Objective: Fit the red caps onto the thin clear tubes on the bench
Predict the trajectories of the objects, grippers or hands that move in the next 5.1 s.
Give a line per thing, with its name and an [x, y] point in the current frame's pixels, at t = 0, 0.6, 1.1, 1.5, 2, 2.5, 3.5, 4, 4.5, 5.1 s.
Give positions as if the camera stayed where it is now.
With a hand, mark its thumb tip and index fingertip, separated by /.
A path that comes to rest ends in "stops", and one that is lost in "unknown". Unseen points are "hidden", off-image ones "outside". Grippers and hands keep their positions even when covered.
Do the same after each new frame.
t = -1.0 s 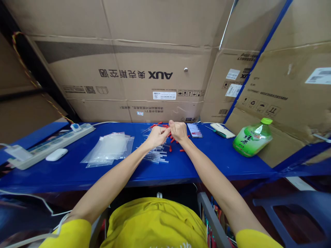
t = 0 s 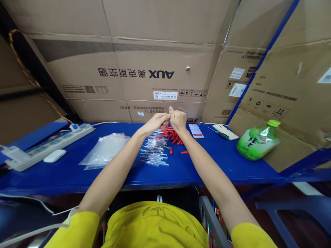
red rubber cap: hidden [170, 121] hidden hidden hidden hidden [171, 122] [173, 120] [174, 121] [163, 116]
thin clear tube: hidden hidden hidden [169, 112] hidden hidden hidden hidden hidden [159, 115]
left hand: [173, 116]/[165, 121] [171, 120]/[164, 125] [172, 119]/[167, 127] [168, 115]/[165, 124] [171, 120]/[168, 129] [172, 123]/[165, 131] [171, 123]/[165, 129] [172, 122]/[167, 129] [173, 122]/[168, 130] [161, 113]/[160, 123]
right hand: [171, 109]/[170, 116] [174, 112]/[172, 121] [172, 113]/[170, 117] [171, 113]/[173, 101] [166, 120]/[167, 123] [171, 119]/[171, 125] [173, 116]/[172, 123] [176, 115]/[172, 122] [177, 115]/[173, 122] [168, 117]/[165, 117]

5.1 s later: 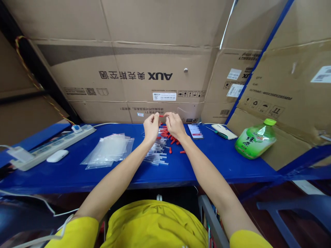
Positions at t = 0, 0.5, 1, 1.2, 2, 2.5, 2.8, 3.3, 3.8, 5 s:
red rubber cap: [161, 116] [160, 115] [159, 115] [163, 120] [164, 125] [164, 125] [164, 124] [163, 124] [162, 123] [165, 125]
thin clear tube: [157, 116] [164, 118] [161, 123] hidden hidden hidden hidden hidden hidden hidden
left hand: [160, 113]/[159, 123] [163, 118]/[162, 117] [163, 117]/[161, 120] [164, 119]/[163, 123] [165, 124]/[161, 130] [165, 124]/[159, 130] [162, 126]/[160, 131] [162, 122]/[158, 129] [164, 122]/[159, 128] [162, 126]/[162, 131]
right hand: [166, 118]/[163, 118] [163, 119]/[163, 120] [165, 120]/[164, 116] [164, 123]/[161, 117] [164, 127]/[162, 126] [164, 127]/[162, 127] [163, 127]/[162, 126] [163, 127]/[160, 125] [164, 126]/[161, 126] [163, 127]/[164, 127]

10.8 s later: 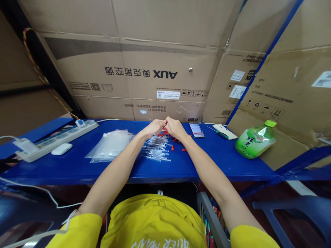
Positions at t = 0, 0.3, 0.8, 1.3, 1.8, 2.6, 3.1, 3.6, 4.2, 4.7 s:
red rubber cap: [165, 122] [168, 121] [169, 121] [169, 123] [168, 124] hidden hidden [173, 114] hidden hidden
left hand: [168, 120]/[162, 126] [168, 120]/[163, 127] [165, 125]/[165, 124] [166, 123]/[165, 127] [166, 124]/[165, 129] [166, 123]/[164, 129] [168, 123]/[162, 130] [168, 115]/[163, 124] [164, 134]/[162, 134] [161, 134]/[162, 133]
right hand: [167, 124]/[165, 124] [170, 122]/[166, 123] [168, 124]/[167, 123] [167, 125]/[167, 125] [167, 125]/[168, 127] [167, 125]/[167, 125] [168, 124]/[167, 125] [171, 113]/[172, 118] [177, 124]/[176, 120] [175, 125]/[176, 127]

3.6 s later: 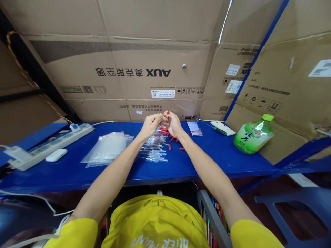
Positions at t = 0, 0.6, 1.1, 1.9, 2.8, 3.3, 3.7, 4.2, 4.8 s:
left hand: [163, 115]/[159, 124] [161, 134]/[159, 134] [158, 134]/[159, 133] [161, 123]/[161, 122] [142, 110]/[144, 112] [138, 106]/[142, 121] [135, 103]/[141, 119] [133, 103]/[142, 119] [137, 103]/[143, 119]
right hand: [166, 113]/[168, 118] [174, 123]/[173, 119] [172, 124]/[173, 126] [161, 121]/[162, 121] [162, 119]/[164, 119] [156, 125]/[157, 127] [157, 123]/[161, 129] [158, 120]/[161, 127] [160, 120]/[162, 126]

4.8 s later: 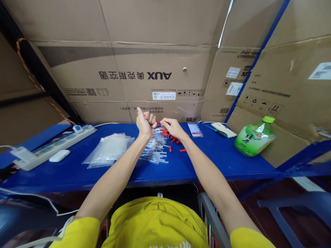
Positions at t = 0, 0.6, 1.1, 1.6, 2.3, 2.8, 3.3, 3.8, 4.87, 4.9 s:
red rubber cap: [159, 123] [167, 120] [165, 119] [159, 123] [161, 124] [177, 117] [172, 121] [168, 122] [160, 124] [160, 123]
thin clear tube: [155, 123] hidden hidden hidden [156, 123] [172, 116] [167, 122] [165, 122] hidden hidden
left hand: [138, 106]/[144, 121] [160, 114]/[161, 120] [157, 112]/[153, 123] [146, 105]/[147, 120] [146, 105]/[148, 117] [139, 103]/[140, 114] [165, 125]/[165, 124] [166, 123]/[166, 124] [160, 114]/[158, 127] [160, 114]/[158, 126]
right hand: [160, 122]/[162, 128] [167, 119]/[166, 122] [164, 120]/[163, 121] [160, 122]/[166, 130] [163, 124]/[170, 129] [178, 117]/[182, 124] [172, 116]/[177, 124] [169, 119]/[174, 126] [160, 119]/[166, 128] [160, 119]/[166, 128]

